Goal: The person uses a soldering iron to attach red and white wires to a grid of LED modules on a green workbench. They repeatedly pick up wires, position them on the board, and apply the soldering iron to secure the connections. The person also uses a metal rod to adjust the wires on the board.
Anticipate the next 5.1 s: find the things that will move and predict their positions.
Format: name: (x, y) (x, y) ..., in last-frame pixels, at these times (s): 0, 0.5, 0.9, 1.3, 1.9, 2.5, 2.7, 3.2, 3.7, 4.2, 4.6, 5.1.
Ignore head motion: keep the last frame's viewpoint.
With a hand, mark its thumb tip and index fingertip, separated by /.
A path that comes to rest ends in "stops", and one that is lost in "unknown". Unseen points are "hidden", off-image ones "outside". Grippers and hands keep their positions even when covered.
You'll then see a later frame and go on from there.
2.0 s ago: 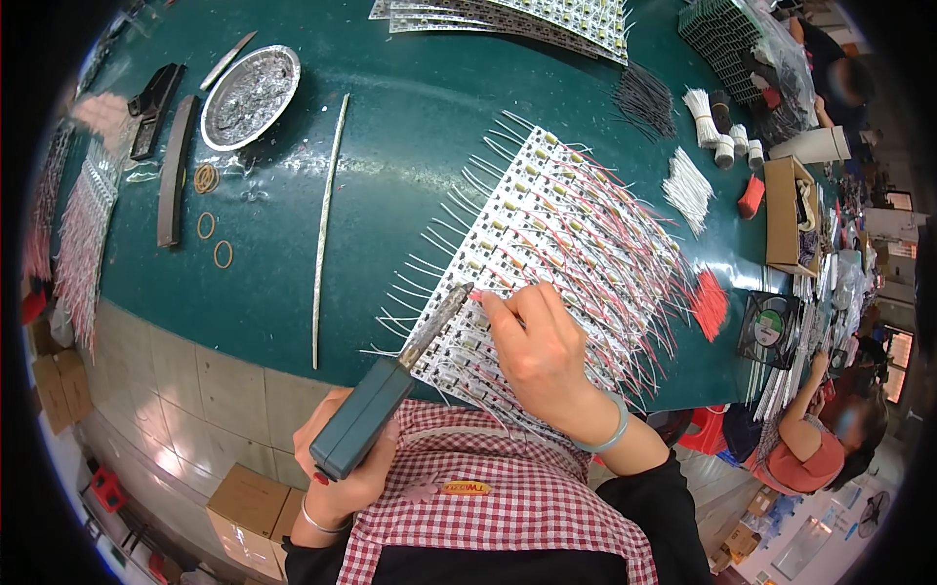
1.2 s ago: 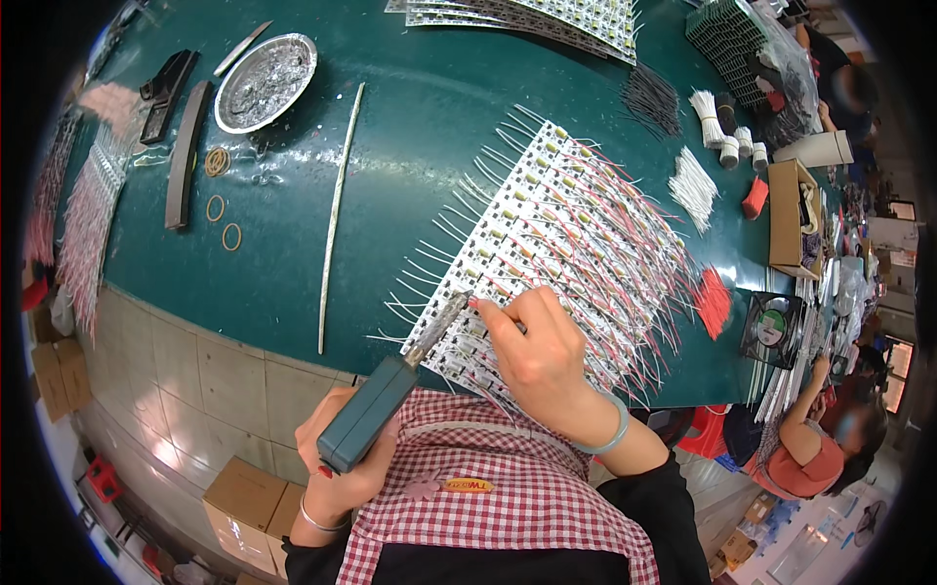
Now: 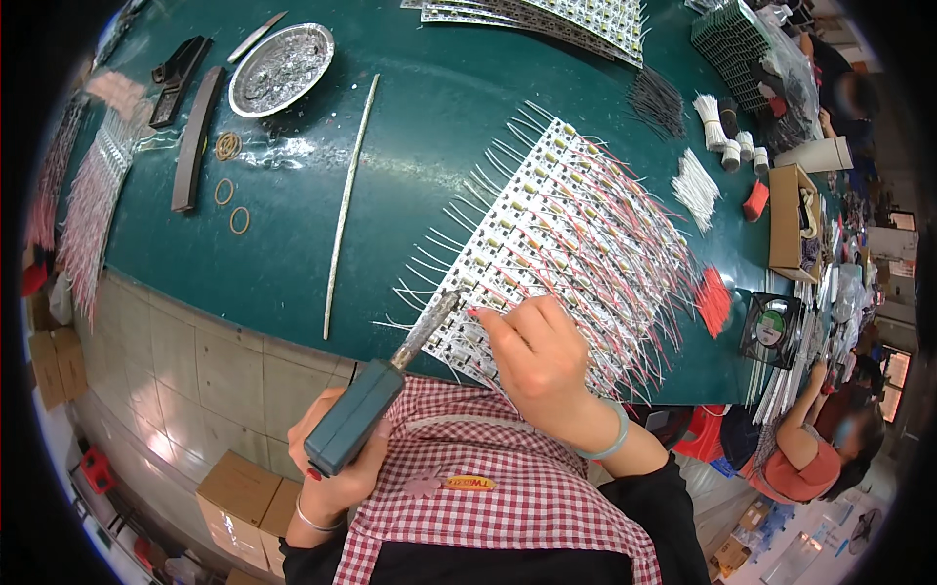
dark green soldering gun: (365, 405) (373, 409) (377, 407) (364, 413) (364, 424) (371, 424) (359, 429) (355, 433) (357, 438) (359, 440) (356, 440) (366, 429)
left hand: (381, 426)/(370, 406) (384, 424)/(372, 408) (387, 428)/(374, 410) (380, 432)/(369, 415) (377, 447)/(358, 418) (378, 441)/(367, 428) (373, 444)/(362, 430) (371, 448)/(358, 430) (370, 453)/(358, 436) (373, 456)/(358, 437) (369, 454)/(358, 439) (375, 443)/(365, 427)
right hand: (495, 334)/(490, 311) (494, 331)/(484, 311) (492, 333)/(485, 311) (493, 333)/(485, 311) (482, 352)/(471, 331) (479, 349)/(472, 332) (480, 351)/(472, 332) (482, 353)/(476, 335) (471, 365)/(461, 350) (468, 363)/(460, 350) (471, 362)/(461, 348) (479, 348)/(473, 336)

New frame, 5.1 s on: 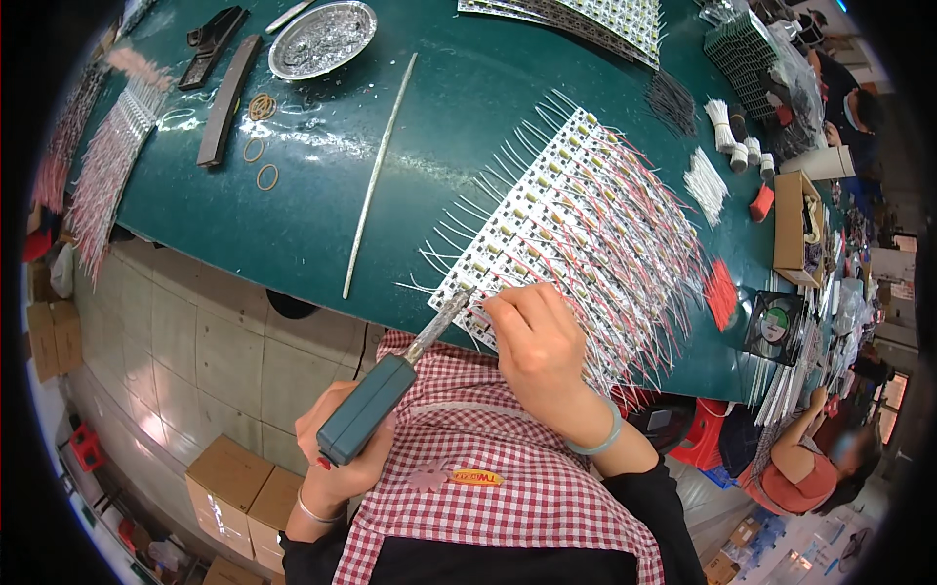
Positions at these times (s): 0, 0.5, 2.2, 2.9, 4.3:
dark green soldering gun: (376, 398) (386, 390) hidden (202, 173) (315, 136)
right hand: (497, 320)/(493, 306) (502, 320)/(490, 294) (709, 192)/(713, 189) (720, 268)/(724, 263) (711, 184)/(710, 178)

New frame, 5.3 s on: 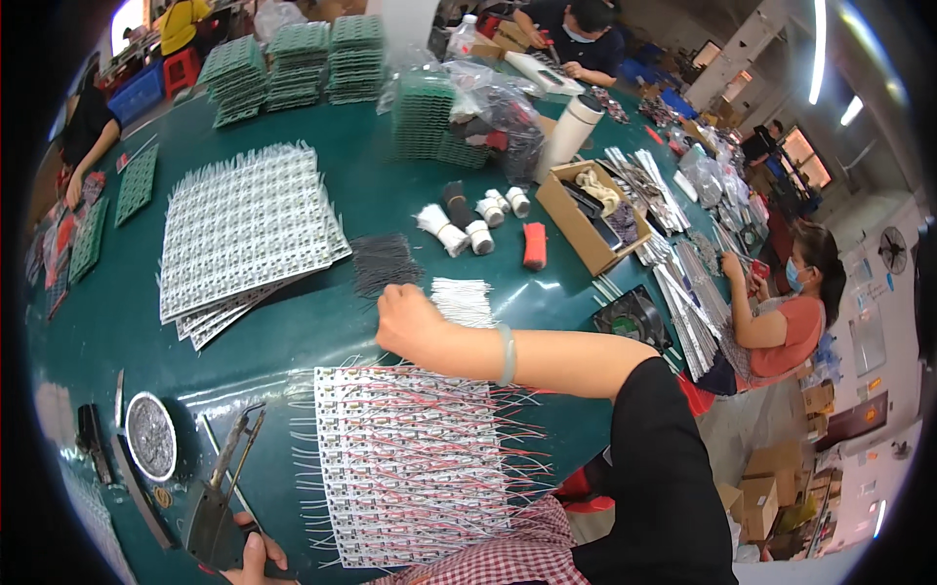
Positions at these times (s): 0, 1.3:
dark green soldering gun: (217, 519) (316, 458)
left hand: (260, 538)/(236, 511) (332, 476)/(321, 477)
right hand: (404, 333)/(402, 325) (371, 383)/(352, 372)

